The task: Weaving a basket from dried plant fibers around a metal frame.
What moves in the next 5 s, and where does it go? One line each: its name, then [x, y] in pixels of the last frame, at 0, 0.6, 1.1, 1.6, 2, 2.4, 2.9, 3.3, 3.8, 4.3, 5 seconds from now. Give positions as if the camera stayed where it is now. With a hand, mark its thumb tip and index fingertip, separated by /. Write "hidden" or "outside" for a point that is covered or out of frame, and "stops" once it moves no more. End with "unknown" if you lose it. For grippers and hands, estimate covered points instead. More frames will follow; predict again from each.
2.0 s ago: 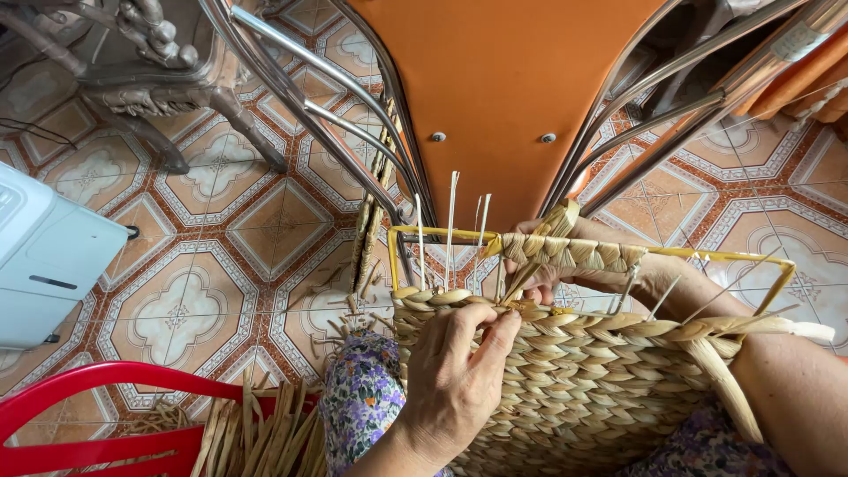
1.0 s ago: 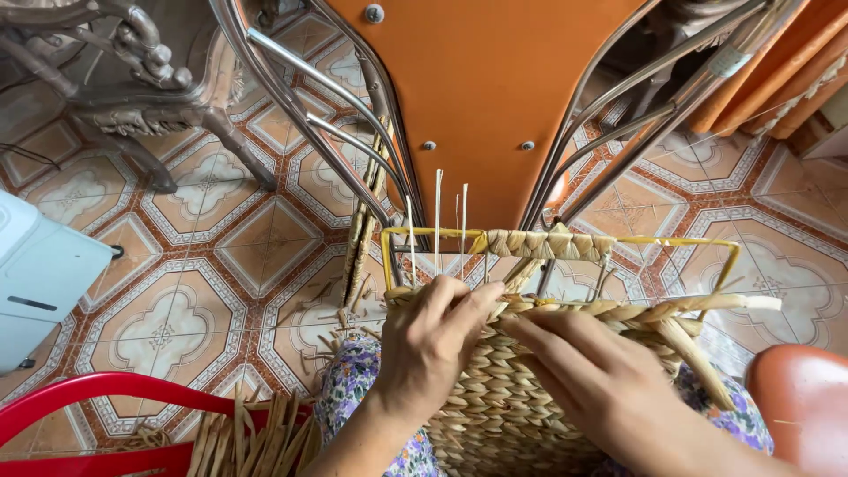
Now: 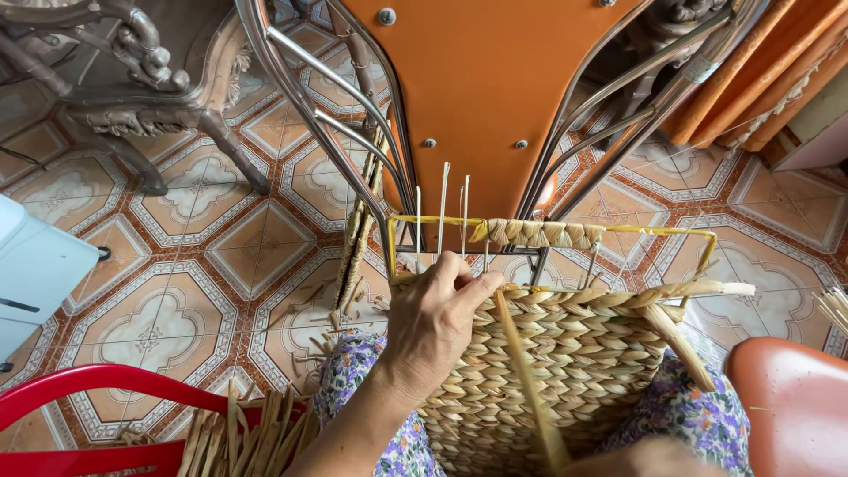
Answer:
woven basket on yellow metal frame: [537, 351] [533, 343] [541, 321] [547, 329] [544, 331] [545, 332] [536, 326] [543, 329] [542, 342] [535, 359] [528, 341]
dried plant fiber strand: [527, 378] [577, 203] [613, 264] [530, 224] [539, 211] [530, 232] [507, 237] [517, 243] [509, 272] [532, 364] [478, 175]
left hand: [474, 287]/[499, 273] [489, 296]/[498, 263] [494, 287]/[499, 265] [495, 287]/[489, 278] [485, 306]/[487, 290] [487, 306]/[504, 276] [488, 303]/[498, 275] [511, 294]/[495, 284] [493, 296]/[497, 272] [482, 297]/[503, 284] [473, 307]/[495, 265]
right hand: [712, 442]/[706, 431] [655, 153]/[637, 162] [528, 255]/[500, 254] [535, 196]/[541, 194] [559, 195]/[550, 179] [545, 196]/[526, 219] [504, 263]/[490, 260] [510, 278]/[497, 274] [636, 350]/[619, 333] [600, 472]/[586, 453] [741, 39]/[694, 46]

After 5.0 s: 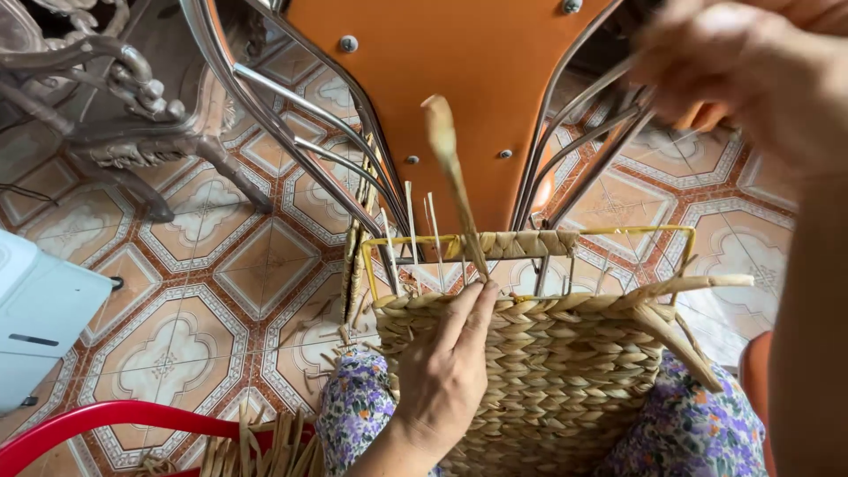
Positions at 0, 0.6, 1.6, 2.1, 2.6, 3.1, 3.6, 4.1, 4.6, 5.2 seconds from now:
woven basket on yellow metal frame: [523, 360] [536, 342] [534, 348] [537, 342] [536, 346] [537, 349] [531, 353] [529, 363] [536, 366] [528, 351]
dried plant fiber strand: [458, 192] [554, 240] [520, 228] [509, 255] [509, 261] [509, 264] [511, 273] [518, 322] [568, 321] [491, 254]
left hand: [466, 327]/[483, 284] [491, 300]/[483, 295] [485, 319]/[493, 303] [493, 313]/[509, 290] [500, 320]/[510, 296] [518, 305]/[505, 304] [494, 308]/[490, 284] [495, 311]/[493, 290] [491, 308]/[506, 291] [494, 306]/[500, 286]
right hand: [710, 32]/[660, 43] [505, 282]/[506, 287] [538, 209]/[534, 200] [514, 250]/[505, 256] [511, 281]/[512, 286] [512, 301]/[509, 297] [671, 292]/[663, 278] [541, 393]/[533, 369] [647, 314]/[627, 314] [579, 196]/[554, 199]

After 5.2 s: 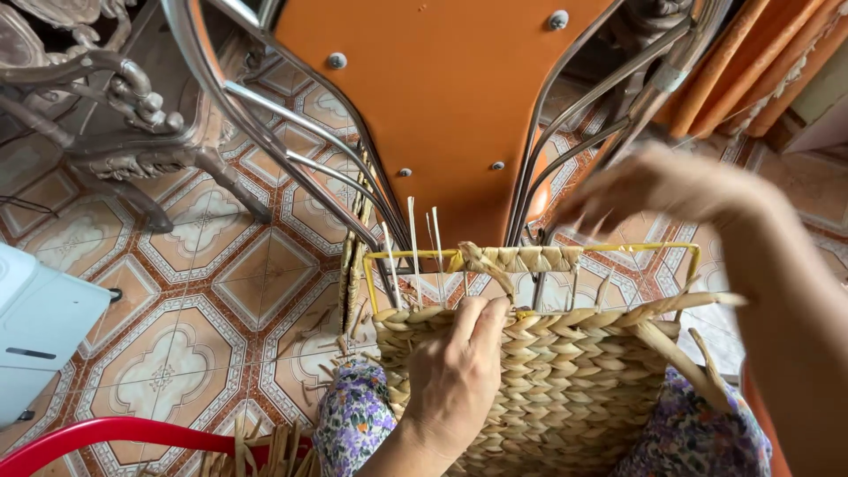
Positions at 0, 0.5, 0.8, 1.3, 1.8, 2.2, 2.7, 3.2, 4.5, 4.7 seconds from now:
woven basket on yellow metal frame: [527, 371] [535, 365] [537, 367] [535, 362] [538, 359] [536, 358] [535, 358] [538, 359] [532, 390] [528, 382]
dried plant fiber strand: [488, 268] [511, 291] [519, 285] [513, 298] [517, 285] [518, 272] [515, 276] [507, 287] [622, 374] [580, 284]
left hand: [492, 322]/[497, 302] [504, 315]/[489, 307] [508, 307]/[491, 303] [507, 303]/[489, 297] [494, 335]/[511, 308] [499, 334]/[513, 303] [501, 334]/[512, 310] [518, 325]/[504, 312] [481, 327]/[512, 310] [480, 336]/[515, 320]
right hand: [579, 206]/[553, 208] [515, 278]/[514, 287] [526, 253]/[525, 245] [546, 328]/[517, 309] [533, 264]/[518, 259] [523, 251]/[510, 243] [523, 283]/[503, 276] [516, 305]/[505, 293] [687, 420]/[688, 412] [626, 262]/[633, 250]

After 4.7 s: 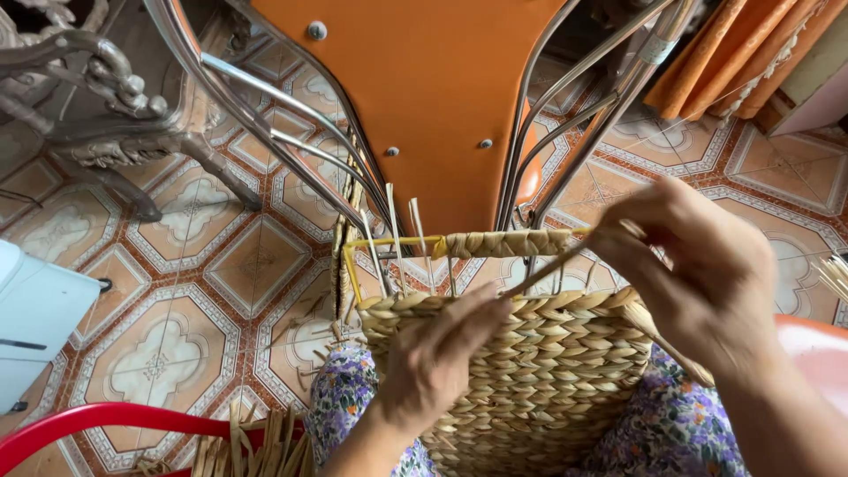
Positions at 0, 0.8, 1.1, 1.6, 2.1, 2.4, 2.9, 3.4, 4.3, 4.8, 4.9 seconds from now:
woven basket on yellow metal frame: [509, 360] [506, 339] [507, 342] [508, 334] [506, 333] [510, 334] [505, 332] [504, 350] [500, 345] [503, 336] [501, 334]
dried plant fiber strand: [556, 262] [506, 264] [507, 260] [504, 259] [512, 259] [509, 263] [513, 267] [509, 275] [518, 237] [514, 257] [506, 263]
left hand: [463, 318]/[496, 301] [481, 291]/[483, 274] [497, 278]/[489, 296] [503, 291]/[503, 281] [507, 291]/[487, 275] [513, 292]/[489, 274] [500, 277]/[499, 286] [493, 276]/[492, 291] [480, 316]/[508, 285] [502, 277]/[508, 271] [497, 278]/[492, 278]
right hand: [600, 240]/[606, 229] [511, 260]/[503, 265] [526, 218]/[521, 225] [525, 226]/[515, 212] [525, 222]/[515, 231] [512, 242]/[506, 244] [545, 251]/[523, 238] [519, 322]/[513, 301] [530, 175]/[539, 174] [526, 277]/[501, 261] [515, 280]/[494, 266]

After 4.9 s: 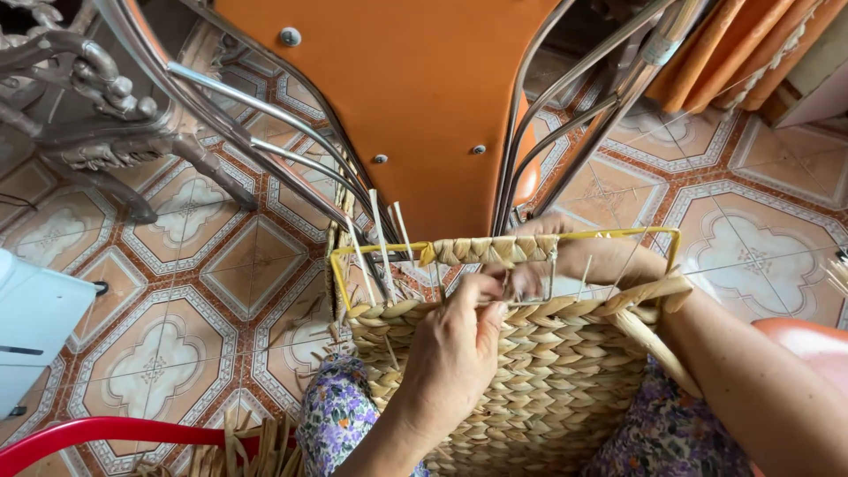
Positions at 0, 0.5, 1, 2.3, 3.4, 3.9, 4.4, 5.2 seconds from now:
dried plant fiber strand: [507, 282] [511, 267] [511, 274] [525, 287] [511, 292] [525, 284] [512, 271] [515, 271]
left hand: [498, 301]/[493, 300] [502, 292]/[503, 303] [510, 308]/[496, 304] [503, 292]/[506, 303] [500, 331]/[509, 300] [510, 299]/[519, 286] [524, 304]/[514, 301] [528, 305]/[501, 292]
right hand: [517, 300]/[495, 283] [523, 274]/[507, 243] [523, 253]/[509, 257] [521, 348]/[511, 313] [552, 258]/[549, 250] [579, 216]/[551, 211] [536, 251]/[530, 243] [518, 289]/[507, 279]

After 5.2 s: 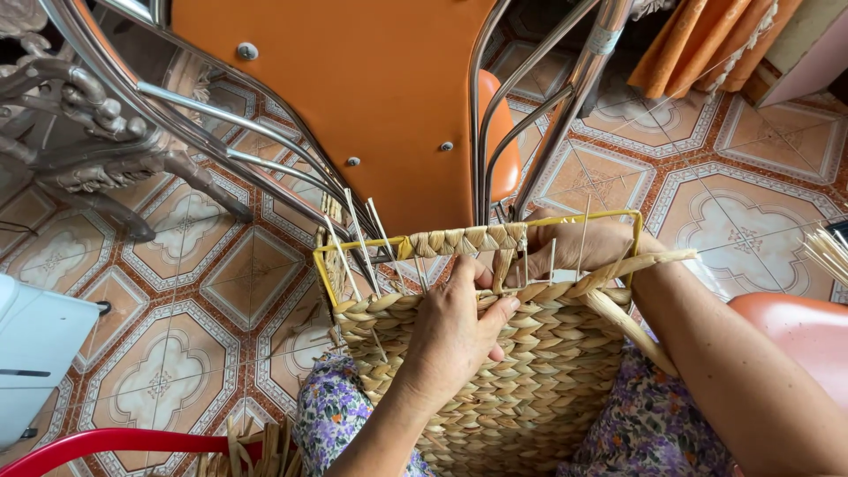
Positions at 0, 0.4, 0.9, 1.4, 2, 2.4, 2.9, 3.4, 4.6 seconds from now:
woven basket on yellow metal frame: [484, 347] [482, 351] [481, 364] [482, 366] [476, 357] [483, 348] [480, 346] [485, 348] [479, 352]
dried plant fiber strand: [501, 268] [504, 269] [506, 276] [590, 337] [504, 261] [510, 274] [512, 270] [510, 268] [508, 276]
left hand: [514, 301]/[487, 289] [491, 281]/[494, 296] [492, 283]/[495, 300] [494, 310]/[497, 298] [486, 310]/[495, 277] [509, 287]/[517, 278] [507, 287]/[500, 282] [517, 297]/[510, 297] [501, 280]/[503, 289]
right hand: [504, 285]/[495, 276] [535, 239]/[524, 235] [511, 327]/[503, 301] [606, 354]/[605, 349] [506, 225]/[509, 218] [581, 182]/[559, 176] [538, 285]/[509, 278] [517, 246]/[509, 249] [624, 162]/[611, 168]

